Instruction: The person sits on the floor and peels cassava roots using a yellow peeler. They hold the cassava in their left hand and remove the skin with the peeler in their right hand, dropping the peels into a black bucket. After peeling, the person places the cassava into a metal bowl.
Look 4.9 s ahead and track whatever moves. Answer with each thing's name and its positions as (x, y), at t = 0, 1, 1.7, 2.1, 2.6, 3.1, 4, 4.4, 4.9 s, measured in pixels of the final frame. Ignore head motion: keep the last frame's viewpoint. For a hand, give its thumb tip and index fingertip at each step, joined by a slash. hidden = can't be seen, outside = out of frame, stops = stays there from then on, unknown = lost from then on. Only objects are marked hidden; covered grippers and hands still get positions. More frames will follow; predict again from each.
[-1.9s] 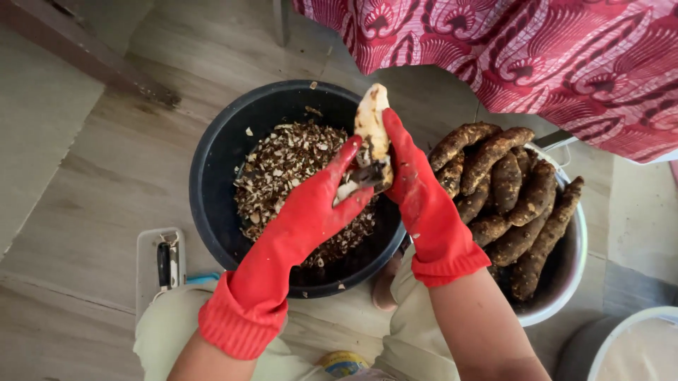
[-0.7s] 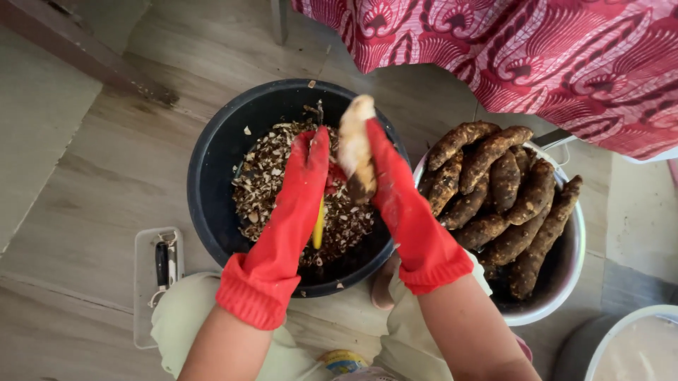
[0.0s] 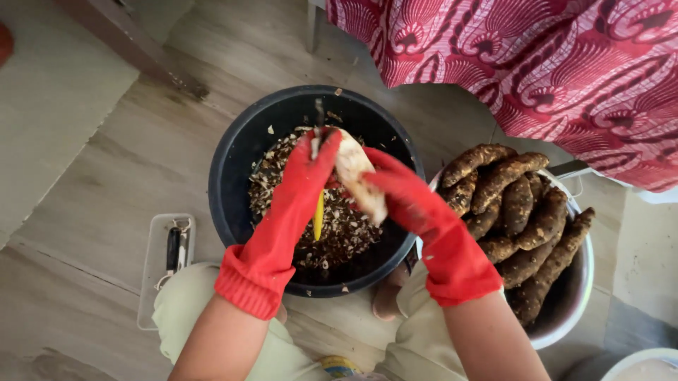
peeled white cassava root: (358, 177) (382, 184) (390, 186) (397, 185) (388, 188) (382, 188) (369, 182) (369, 176) (373, 182)
yellow-handled peeler: (318, 199) (351, 174) (351, 160) (352, 166) (321, 224) (353, 171) (345, 161) (358, 181) (358, 171)
left hand: (343, 130)/(335, 132) (366, 170)/(344, 136) (376, 165)/(372, 145) (374, 160)/(361, 137) (369, 158)/(365, 140) (365, 173)/(354, 143) (360, 157)/(338, 148) (369, 186)/(343, 151) (378, 176)/(352, 154)
right hand: (356, 175)/(353, 146) (364, 197)/(372, 151) (375, 200)/(376, 154) (391, 176)/(375, 177) (382, 172)/(380, 152) (345, 214)/(366, 155) (357, 215)/(371, 155) (361, 206)/(375, 151) (372, 208)/(381, 151)

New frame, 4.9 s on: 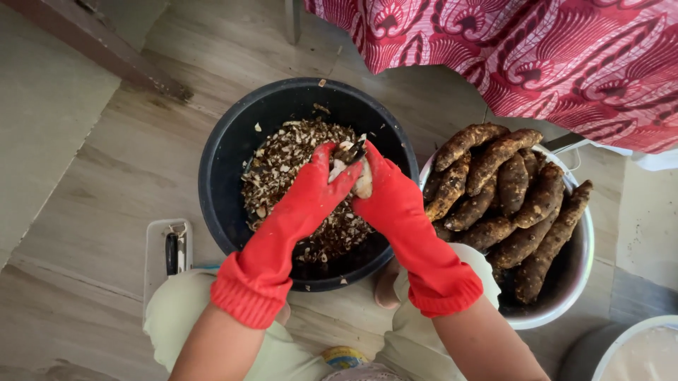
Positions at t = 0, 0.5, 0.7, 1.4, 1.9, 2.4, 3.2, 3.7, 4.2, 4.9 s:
peeled white cassava root: (360, 173) (363, 165) (362, 169) (363, 181) (409, 148) (519, 308) hidden hidden hidden hidden
yellow-handled peeler: (342, 163) (304, 219) (332, 165) (313, 205) (304, 195) (301, 205) (309, 206) (318, 200) (314, 197) (304, 188)
curved brown cassava root: (465, 139) (465, 139) (465, 139) (465, 139) (465, 139) (465, 139) (465, 139) (465, 139) (465, 139) (480, 133)
left hand: (362, 166)/(337, 146) (340, 146)/(340, 155) (349, 160)/(333, 144) (327, 133)/(331, 138) (314, 165)/(306, 158) (315, 176)/(312, 179) (321, 183)/(320, 189) (335, 177)/(337, 182) (327, 174)/(329, 181) (314, 182)/(298, 182)
right hand: (362, 199)/(366, 140) (342, 200)/(358, 142) (331, 208)/(347, 145) (350, 185)/(355, 144) (449, 138)/(422, 117) (541, 297)/(523, 297) (516, 327)/(534, 330) (480, 246)/(485, 251) (504, 177)/(518, 175) (441, 142)/(469, 124)

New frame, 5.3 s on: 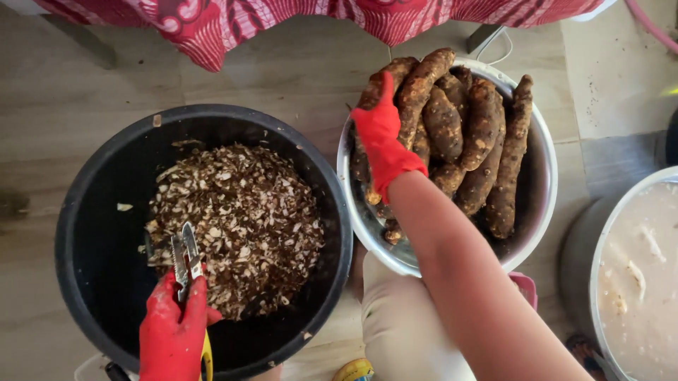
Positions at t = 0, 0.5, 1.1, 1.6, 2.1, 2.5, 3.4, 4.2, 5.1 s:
yellow-handled peeler: (194, 296) (191, 292) outside outside outside outside (102, 315) (187, 322) (137, 267)
curved brown cassava root: (381, 83) (378, 119) (237, 285) (240, 301) (259, 310) (269, 291) (241, 233) (217, 249) (226, 243)
left hand: (200, 285)/(197, 271) (183, 289)/(184, 272) outside outside outside/(49, 332) outside/(89, 302) (100, 361)/(29, 312) (246, 347)/(126, 309) (137, 332)/(120, 314)
right hand: (357, 113)/(386, 72) (408, 152)/(369, 134) (257, 256)/(214, 308) (250, 265)/(219, 343) (261, 307)/(222, 289) (274, 295)/(244, 259) (251, 212)/(211, 241) (216, 238)/(197, 257) (252, 216)/(191, 260)

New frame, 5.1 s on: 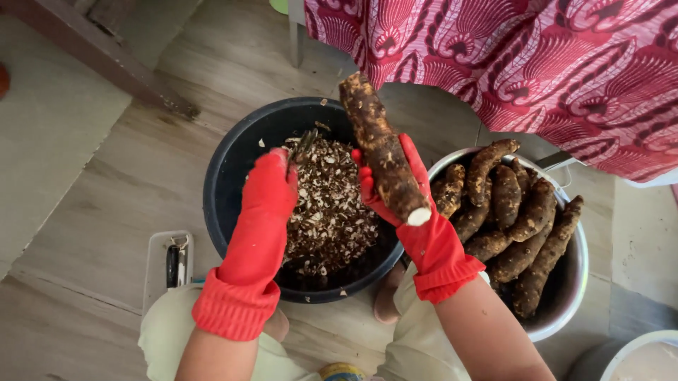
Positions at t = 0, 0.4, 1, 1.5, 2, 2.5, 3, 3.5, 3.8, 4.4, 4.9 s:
yellow-handled peeler: (302, 150) (307, 135) (301, 212) (279, 233) stops
curved brown cassava root: (381, 148) (360, 166) (368, 159) (372, 177) (372, 176) (367, 176) (347, 177) (347, 179) (343, 179) (354, 177) (360, 175)
all-black peeler: hidden hidden hidden hidden (289, 207) (292, 184) (263, 177) (217, 268) (178, 331) (157, 336) (157, 336)
black-handled Y-peeler with white head: (173, 267) (173, 267) (173, 267) (173, 267) (173, 267) (173, 267) (173, 267) (173, 267) (173, 267) (179, 260) (126, 259)
left hand: (288, 181)/(279, 170) (299, 146)/(296, 139) (297, 218)/(290, 214) (315, 264)/(309, 265) (286, 208)/(281, 212) (286, 187)/(271, 175) (248, 181)/(245, 180) (230, 288)/(214, 279) (173, 344)/(171, 340) (186, 271)/(180, 272) (144, 259)/(135, 263)
right hand: (407, 138)/(361, 145) (385, 148)/(346, 160) (384, 146)/(364, 161) (379, 167)/(368, 179) (376, 166)/(368, 176) (369, 168)/(362, 175) (348, 165)/(344, 156) (345, 166)/(350, 162) (342, 166)/(348, 165) (353, 164)/(357, 165) (361, 162)/(364, 164)

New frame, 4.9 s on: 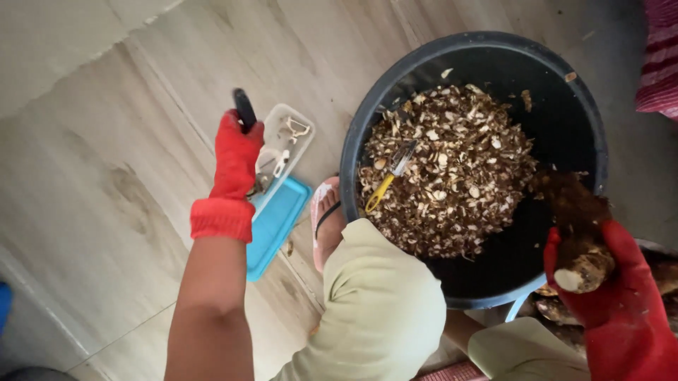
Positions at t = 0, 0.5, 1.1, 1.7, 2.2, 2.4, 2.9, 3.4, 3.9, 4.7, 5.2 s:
curved brown cassava root: (577, 228) (567, 240) (514, 242) (442, 222) (417, 208) (425, 219) (431, 217) (437, 213) (431, 213) (426, 223) (433, 222)
black-handled Y-peeler with white head: (246, 113) (328, 114) (561, 181) (447, 244) (442, 251) (475, 220) (435, 231) (438, 245) (443, 239) (451, 230) (459, 221)
left hand: (259, 122)/(247, 119) (304, 88)/(319, 87) (588, 160)/(563, 145) (442, 252)/(446, 240) (432, 263)/(433, 243) (466, 233)/(461, 217) (421, 239)/(416, 228) (433, 259)/(425, 234) (433, 250)/(428, 226) (448, 242)/(440, 231) (463, 239)/(451, 228)
right hand: (607, 223)/(588, 214) (586, 228)/(589, 269) (509, 248)/(525, 219) (422, 237)/(433, 230) (419, 238)/(407, 233) (407, 222)/(425, 222) (403, 236)/(435, 229) (400, 234)/(432, 224) (399, 231)/(430, 225) (398, 233)/(427, 227) (403, 235)/(431, 230)

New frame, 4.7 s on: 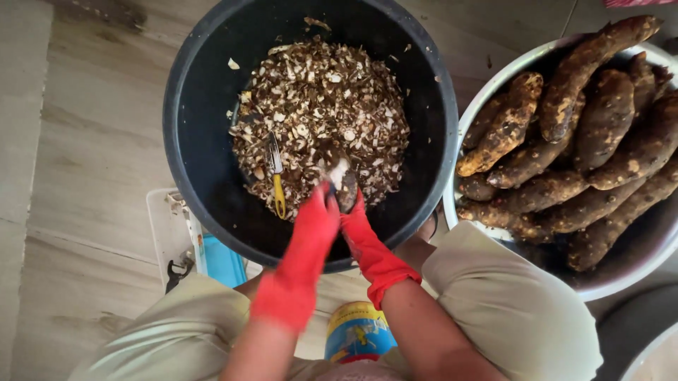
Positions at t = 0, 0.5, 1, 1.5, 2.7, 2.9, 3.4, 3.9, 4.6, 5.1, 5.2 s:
curved brown cassava root: (342, 182) (346, 178) (345, 166) (345, 164) (354, 166) (356, 163) (358, 165) (357, 162) (357, 163) (344, 165) (344, 167)
black-handled Y-peeler with white head: (331, 188) (329, 177) (335, 181) (333, 172) (329, 135) (341, 182) (341, 187) (336, 186) (332, 136) (343, 190) (338, 171)
left hand: (336, 200)/(334, 190) (345, 189)/(341, 182) (334, 182)/(331, 173) (347, 181)/(343, 178) (338, 145)/(335, 138) (340, 190)/(337, 183) (339, 197)/(336, 187) (332, 194)/(331, 185) (337, 138)/(334, 134) (343, 201)/(339, 186) (346, 179)/(339, 166)
right hand: (317, 212)/(352, 183) (323, 211)/(355, 183) (343, 192)/(353, 172) (359, 177)/(367, 182) (367, 168)/(349, 188) (367, 168)/(352, 187) (373, 171)/(354, 187) (375, 172)/(350, 182) (374, 177)/(357, 186) (334, 189)/(362, 186) (331, 190)/(356, 178)

